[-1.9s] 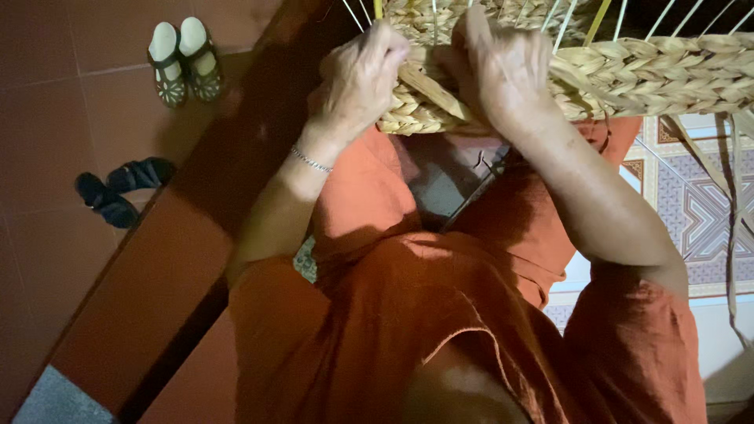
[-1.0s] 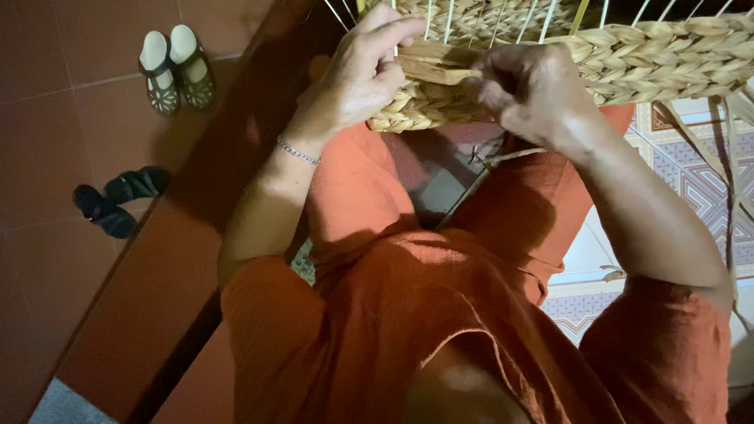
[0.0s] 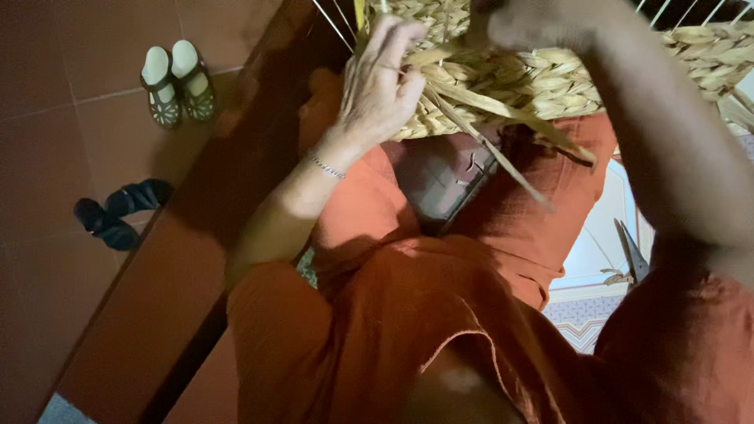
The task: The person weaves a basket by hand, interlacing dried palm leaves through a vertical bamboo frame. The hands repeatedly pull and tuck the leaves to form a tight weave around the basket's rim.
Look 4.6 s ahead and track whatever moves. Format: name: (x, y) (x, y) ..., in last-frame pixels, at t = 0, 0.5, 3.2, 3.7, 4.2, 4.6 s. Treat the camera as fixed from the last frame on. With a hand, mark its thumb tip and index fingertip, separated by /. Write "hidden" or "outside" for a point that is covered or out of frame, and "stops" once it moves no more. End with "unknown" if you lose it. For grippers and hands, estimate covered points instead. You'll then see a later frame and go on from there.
woven basket with upright stakes: (560, 71) (563, 75) (481, 99) (488, 85) (532, 75) (559, 71)
dried palm leaf strip: hidden hidden outside (700, 224) (614, 142) (597, 101)
left hand: (416, 69)/(413, 54) (410, 56)/(405, 46) (388, 70)/(392, 60) (389, 70)/(385, 65) (418, 74)/(416, 72) (423, 92)/(416, 96)
right hand: (483, 37)/(487, 39) (442, 62)/(478, 66) unknown

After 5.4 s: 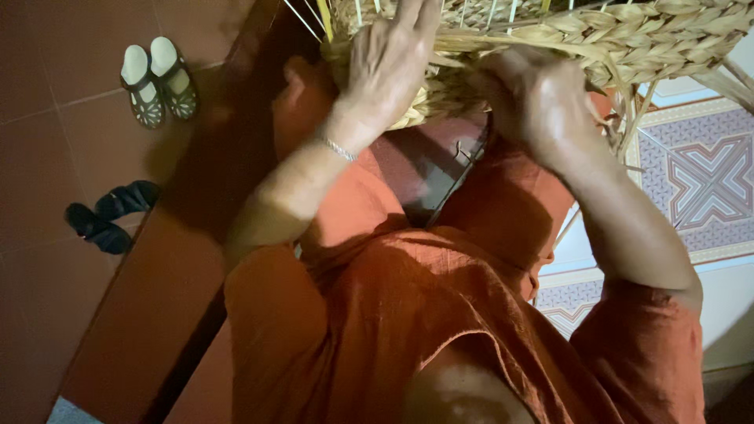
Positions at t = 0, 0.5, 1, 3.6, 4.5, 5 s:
woven basket with upright stakes: (530, 41) (507, 61) (538, 60) (517, 53) stops
dried palm leaf strip: (554, 45) (465, 48) (501, 65) hidden hidden hidden
left hand: (399, 34)/outside (417, 59)/(436, 20) (441, 59)/(441, 41) (450, 35)/(444, 37) (470, 21)/(485, 7) (449, 38)/outside
right hand: (483, 81)/(487, 73) (530, 11)/outside (501, 15)/(506, 10) (502, 32)/(533, 8) (516, 73)/(514, 52) (543, 47)/(537, 28)

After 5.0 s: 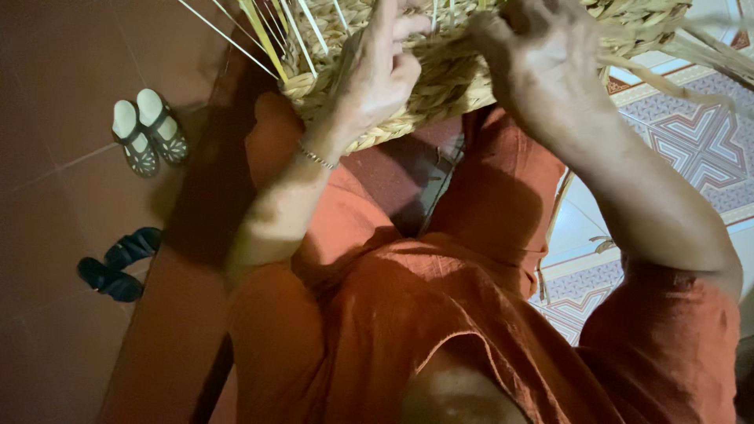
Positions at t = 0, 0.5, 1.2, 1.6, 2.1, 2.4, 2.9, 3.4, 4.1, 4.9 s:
woven basket with upright stakes: (465, 57) (473, 55) (461, 63) (456, 67) (460, 67) (457, 66) (462, 65) (458, 70) (461, 69) (465, 54)
left hand: (401, 52)/outside (442, 52)/(443, 11) (410, 40)/(406, 28) (417, 29)/outside (428, 41)/(444, 22) (438, 73)/(447, 36) (437, 44)/(437, 35) (431, 21)/(428, 2) (440, 46)/outside (442, 29)/outside
right hand: (484, 49)/(474, 33) (479, 18)/(484, 14) (459, 38)/(480, 34) (477, 46)/(491, 34) (504, 71)/(507, 63) (510, 39)/(505, 20) (494, 26)/(511, 12) (506, 31)/(515, 35) (504, 52)/(496, 37) (517, 1)/outside

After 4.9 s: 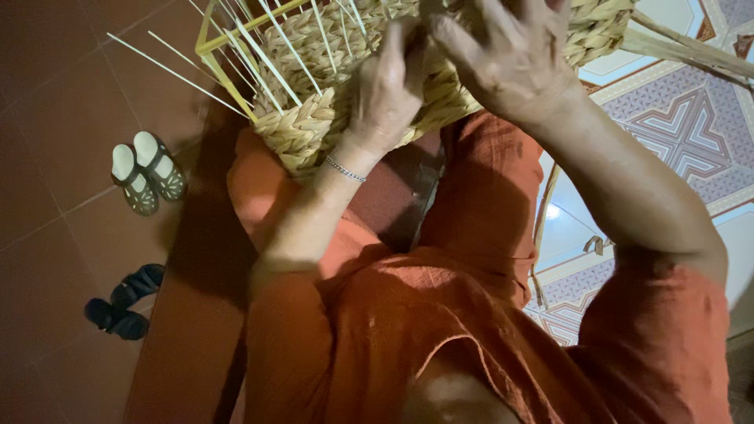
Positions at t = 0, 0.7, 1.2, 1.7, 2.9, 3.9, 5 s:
woven basket with upright stakes: (430, 73) (424, 76) (415, 84) (401, 95) (409, 87) (410, 86) (404, 88)
left hand: (409, 51)/(409, 21) (408, 49)/(410, 62) (231, 98)/(229, 97) (193, 88)/(222, 107) (191, 59)/(212, 73) (390, 56)/(391, 68) (383, 95)/(381, 85)
right hand: (467, 23)/(457, 17) (428, 12)/(422, 12) (466, 25)/(460, 26) (422, 47)/(424, 68) (508, 72)/(498, 76) (500, 106)/(506, 91) (573, 92)/(583, 83)

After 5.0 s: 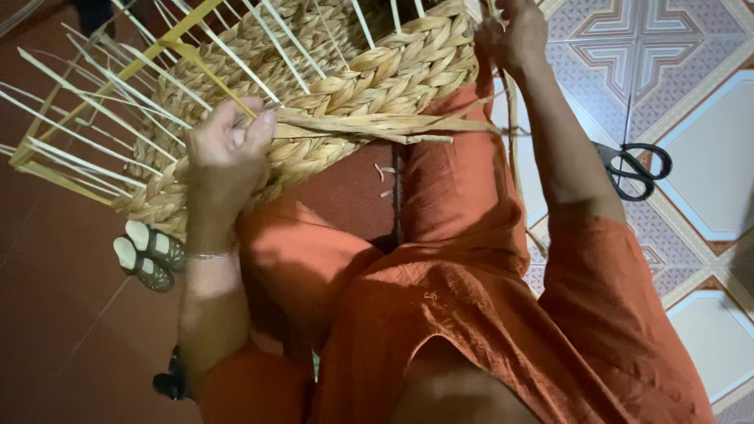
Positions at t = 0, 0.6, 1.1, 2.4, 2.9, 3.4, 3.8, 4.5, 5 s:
woven basket with upright stakes: (289, 100) (295, 98) (288, 96) (290, 86) (285, 87) (295, 82) (297, 91) (299, 93) (280, 100)
left hand: (269, 117)/(266, 106) (287, 113)/(286, 101) (280, 120)/(277, 116) (278, 78)/(243, 16) (304, 76)/(251, 32) (286, 72)/(268, 31) (285, 72)/(288, 81) (294, 40)/(300, 38) (305, 95)/(304, 35)
right hand: (492, 12)/outside outside (439, 68)/(454, 78) (363, 31)/(360, 24) (317, 58)/(321, 31) outside (324, 53)/(336, 21) (372, 85)/(365, 65) (333, 71)/(325, 48)

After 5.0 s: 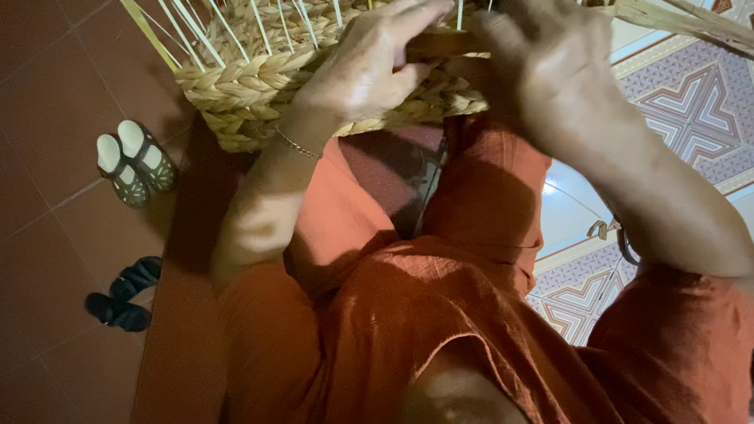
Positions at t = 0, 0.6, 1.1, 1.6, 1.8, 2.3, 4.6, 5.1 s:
woven basket with upright stakes: (395, 61) (389, 57) (389, 63) (383, 60) (385, 61) (378, 62) (380, 76) (372, 69)
left hand: (413, 67)/(448, 5) (432, 45)/(432, 4) (420, 17)/(419, 16) (409, 12)/outside (435, 15)/(446, 9) (455, 47)/(449, 21) (394, 59)/(397, 60) (430, 51)/(430, 49)
right hand: (472, 52)/(482, 25) (476, 22)/(485, 6) (455, 39)/(484, 24) (475, 74)/(495, 63) (498, 64)/(509, 50) unknown

